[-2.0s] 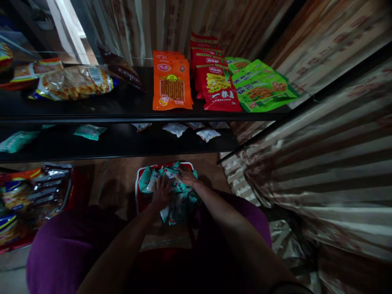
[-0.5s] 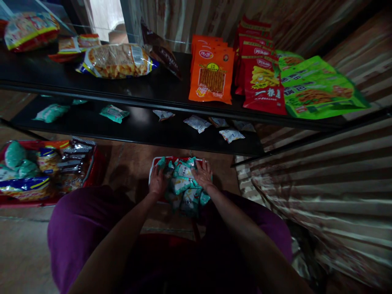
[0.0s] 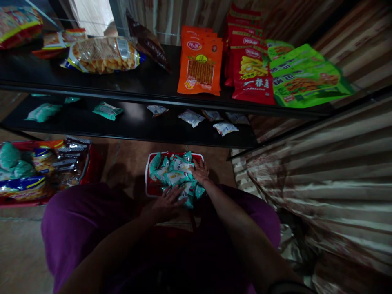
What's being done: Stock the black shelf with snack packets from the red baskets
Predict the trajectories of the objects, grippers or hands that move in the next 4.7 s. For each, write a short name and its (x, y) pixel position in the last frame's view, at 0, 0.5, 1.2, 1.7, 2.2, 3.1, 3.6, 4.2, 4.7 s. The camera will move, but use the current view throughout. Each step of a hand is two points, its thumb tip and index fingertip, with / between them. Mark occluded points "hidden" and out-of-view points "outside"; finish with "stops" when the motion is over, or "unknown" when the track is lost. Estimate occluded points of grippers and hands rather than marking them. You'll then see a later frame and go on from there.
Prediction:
white-rimmed red basket of teal packets: (176, 176) (176, 175) (177, 176) (176, 176) (177, 175) (161, 171) (151, 169) (140, 165) (138, 164)
left hand: (178, 213)/(185, 198) (178, 199)/(188, 193) (183, 202)/(192, 195) (187, 204)/(194, 195) (191, 209)/(195, 195) (168, 197)/(176, 187) (155, 193)/(160, 182) (146, 186)/(149, 174) (148, 185)/(148, 172)
right hand: (191, 166)/(194, 160) (191, 167)/(194, 161) (190, 167)/(194, 160) (189, 166)/(193, 159) (190, 166)/(197, 162) (175, 163)/(183, 161) (165, 161)/(173, 159) (156, 160)/(163, 154) (152, 165)/(154, 157)

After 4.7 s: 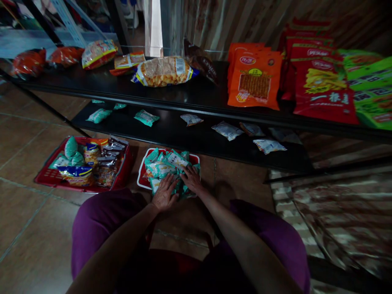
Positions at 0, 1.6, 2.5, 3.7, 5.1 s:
white-rimmed red basket of teal packets: (168, 171) (167, 168) (179, 175) (179, 180) (178, 181)
large red basket of assorted snacks: (86, 163) (94, 163) hidden (103, 167) (107, 166)
left hand: (178, 195)/(178, 181) (134, 170)/(133, 164) unknown
right hand: (181, 174)/(182, 167) (172, 181)/(171, 170) (182, 188)/(182, 174) stops

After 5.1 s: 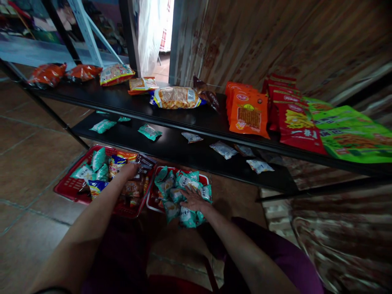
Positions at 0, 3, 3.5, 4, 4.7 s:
dark brown snack packet with checkered top: hidden (194, 182) (195, 179) (201, 179) (201, 186)
right hand: (180, 204)/(180, 190) (206, 175)/(206, 176) (208, 172)/(207, 174) (213, 172)/(212, 174) (208, 175)/(207, 176)

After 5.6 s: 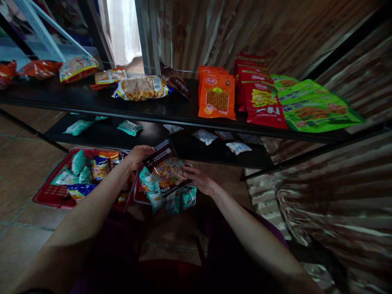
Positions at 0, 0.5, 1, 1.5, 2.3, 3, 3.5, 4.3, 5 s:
dark brown snack packet with checkered top: (167, 168) (164, 169) (166, 158) (166, 155) (168, 154) (172, 151) (160, 151) (165, 160) (164, 163)
left hand: (158, 151)/(155, 150) (152, 147)/(151, 147) (163, 174)/(163, 166) (163, 179)/(162, 161) (161, 178)/(162, 162) unknown
right hand: (182, 174)/(180, 170) (183, 176)/(181, 170) (184, 171)/(184, 165) (182, 173)/(181, 161) (184, 173)/(181, 164) (186, 169)/(183, 163) (172, 188)/(165, 176) (187, 169)/(188, 167) (188, 167)/(189, 165)

